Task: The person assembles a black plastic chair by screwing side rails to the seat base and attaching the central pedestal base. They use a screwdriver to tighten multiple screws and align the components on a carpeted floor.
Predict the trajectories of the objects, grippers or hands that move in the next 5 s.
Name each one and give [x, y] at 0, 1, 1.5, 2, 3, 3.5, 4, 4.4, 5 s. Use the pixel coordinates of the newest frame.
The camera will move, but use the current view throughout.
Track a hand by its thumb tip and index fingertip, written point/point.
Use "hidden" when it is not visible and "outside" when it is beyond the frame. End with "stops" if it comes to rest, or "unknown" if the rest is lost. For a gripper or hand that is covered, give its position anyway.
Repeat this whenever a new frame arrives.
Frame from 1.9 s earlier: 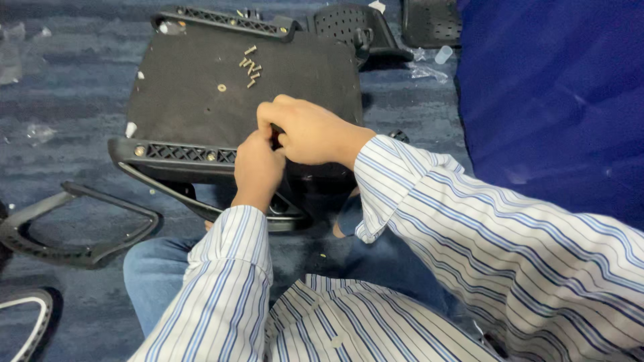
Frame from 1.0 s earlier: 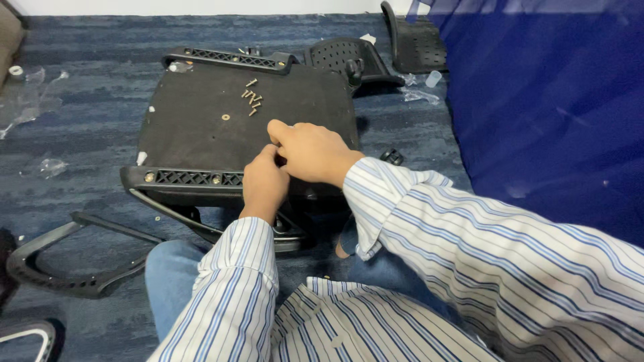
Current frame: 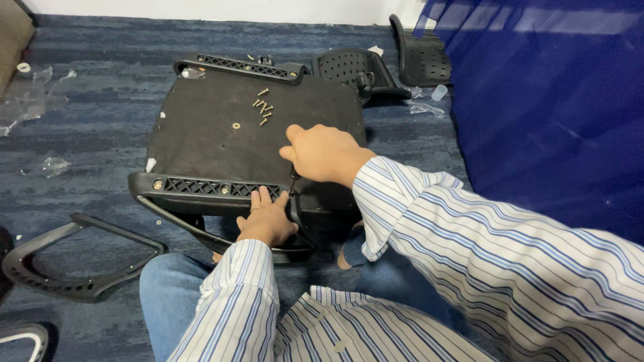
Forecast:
red and black screwdriver: [295, 173] [299, 177] [299, 162] [294, 172] [297, 156] [296, 155] [296, 153] [297, 153] [294, 146]
short brass screw: [291, 194] [288, 195] [287, 195] [287, 193] [288, 181] stops
left hand: [295, 229]/[285, 191] [293, 226]/[279, 189] [292, 229]/[278, 189] [292, 230]/[276, 189] [292, 222]/[277, 179] [293, 223]/[275, 181] [292, 224]/[276, 182] [292, 225]/[277, 183] [290, 209]/[275, 184]
right hand: [285, 154]/[301, 146] [292, 168]/[304, 139] [291, 171]/[290, 149] [297, 178]/[291, 165] [298, 150]/[290, 135] [305, 148]/[289, 138] [302, 148]/[291, 133] [297, 148]/[295, 134] [294, 139]/[294, 121]

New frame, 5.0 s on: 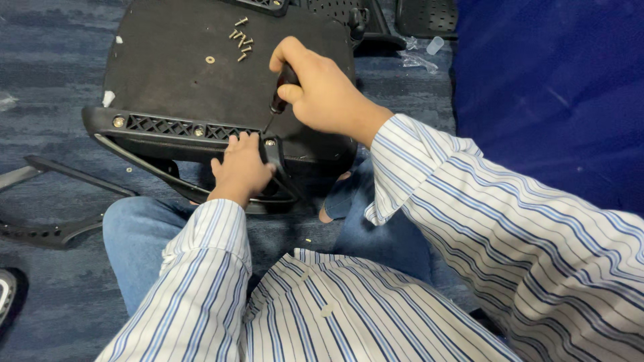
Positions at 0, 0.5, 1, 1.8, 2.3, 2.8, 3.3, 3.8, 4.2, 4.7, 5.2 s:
red and black screwdriver: [280, 101] [310, 103] [320, 152] [318, 143] [335, 155] [328, 146] [313, 129] [300, 139] [302, 160] [308, 166] [366, 200]
long brass screw: [240, 21] [240, 21] [240, 21] [240, 21] [240, 21] [240, 21] [240, 21] [240, 21] [241, 59] [243, 104] [309, 196]
left hand: [273, 171]/[257, 141] [252, 139]/[249, 141] [256, 152]/[253, 154] [267, 158]/[258, 159] [258, 157]/[254, 158] [255, 148]/[245, 155] [221, 132]/[215, 125] [228, 84]/[225, 72] [229, 79]/[228, 69] [214, 118]/[213, 111] [281, 186]/[277, 176]
right hand: [281, 92]/[281, 68] [321, 92]/[328, 72] [330, 142]/[336, 129] [327, 137]/[335, 124] [346, 149]/[353, 137] [349, 141]/[355, 131] [323, 148]/[329, 147] [307, 164]/[311, 155] [309, 186]/[317, 176] [319, 191]/[320, 183] [354, 224]/[351, 204]

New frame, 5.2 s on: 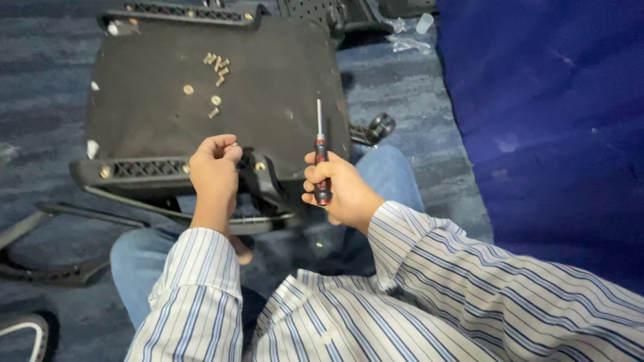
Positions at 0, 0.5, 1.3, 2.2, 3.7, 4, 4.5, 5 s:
red and black screwdriver: [321, 151] [318, 168] [310, 170] [324, 161] [261, 119] [258, 116] [242, 100] [237, 146]
long brass screw: [236, 146] [241, 116] hidden hidden [223, 129] [221, 125] [226, 142] [251, 358]
left hand: [238, 148]/[233, 138] [225, 121]/[219, 115] [225, 122]/[222, 117] [224, 135]/[223, 128] [236, 145]/[224, 120] [237, 144]/[225, 120] [242, 146]/[231, 118] [249, 177]/[237, 148]
right hand: [311, 175]/[308, 157] [310, 186]/[306, 173] [302, 188]/[298, 176] [315, 181]/[310, 168] [273, 127]/[269, 107] [270, 123]/[266, 106] [259, 104]/[234, 75] [237, 149]/[217, 122]

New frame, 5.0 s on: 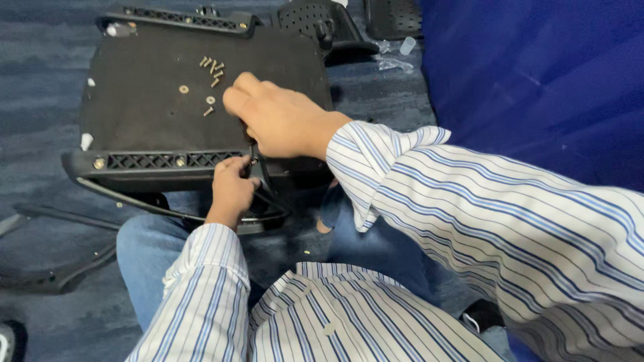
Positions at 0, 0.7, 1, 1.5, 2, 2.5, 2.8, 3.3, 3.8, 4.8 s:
red and black screwdriver: [249, 131] hidden hidden hidden hidden hidden [241, 128] [243, 132] [241, 115] [236, 105]
long brass screw: [253, 160] [252, 161] [251, 162] [251, 163] [252, 159] [246, 156] [247, 157] [245, 154] [236, 143] [227, 137]
left hand: [257, 182]/[248, 158] [259, 183]/[252, 164] [261, 185]/[250, 159] [261, 185]/[250, 160] [263, 183]/[251, 156] [262, 189]/[247, 153] [261, 190]/[247, 153] [262, 190]/[246, 152] [255, 179]/[238, 141] [251, 172]/[230, 135]
right hand: [248, 134]/[235, 112] [232, 153]/[220, 128] [242, 146]/[225, 111] [231, 138]/[236, 117] [231, 129]/[247, 113] [237, 130]/[234, 112] [251, 132]/[232, 113] [249, 133]/[234, 104] [239, 111]/[240, 77] [247, 104]/[230, 87]

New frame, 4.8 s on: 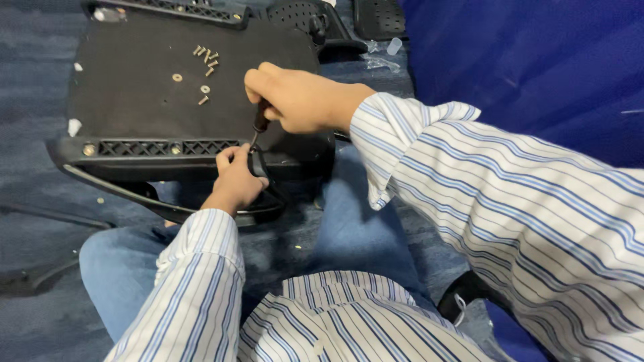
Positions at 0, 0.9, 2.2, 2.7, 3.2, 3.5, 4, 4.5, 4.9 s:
red and black screwdriver: [262, 119] [241, 121] [255, 124] [252, 131] [250, 134] [248, 133] [253, 145] [253, 153] [258, 155]
long brass screw: [251, 150] [249, 152] [253, 152] [254, 152] [254, 156] [253, 158] [254, 164] [256, 169] hidden
left hand: [266, 185]/[246, 147] [260, 178]/[243, 149] [261, 180]/[242, 146] [264, 182]/[245, 145] [265, 188]/[245, 149] [265, 189]/[244, 150] [265, 196]/[244, 157] [263, 181]/[249, 154] [270, 151]/[262, 142]
right hand: [273, 117]/[258, 100] [244, 123]/[226, 107] [245, 108]/[257, 94] [232, 117]/[244, 98] [240, 121]/[247, 100] [247, 132]/[239, 118] [247, 137]/[244, 120] [242, 134]/[255, 121] [259, 160]/[252, 143]

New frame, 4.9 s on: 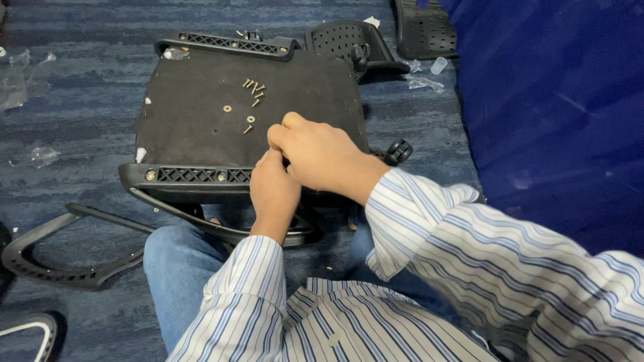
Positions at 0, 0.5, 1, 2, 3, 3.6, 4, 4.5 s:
red and black screwdriver: [285, 162] [283, 167] [282, 159] [284, 143] [278, 119] [281, 123] [279, 126] [287, 122]
long brass screw: hidden hidden hidden [284, 168] [274, 144] stops
left hand: [295, 158]/[288, 149] [301, 155]/[282, 144] [292, 157]/[281, 148] [295, 209]/[278, 171] [280, 193]/[273, 150] [282, 197]/[275, 152] [284, 196]/[275, 151] [279, 190]/[273, 150]
right hand: [287, 166]/[280, 150] [278, 166]/[272, 161] [281, 162]/[273, 151] [281, 147]/[270, 134] [276, 114]/[277, 97] [275, 112]/[286, 100] [274, 115]/[289, 103] [281, 109]/[292, 99]

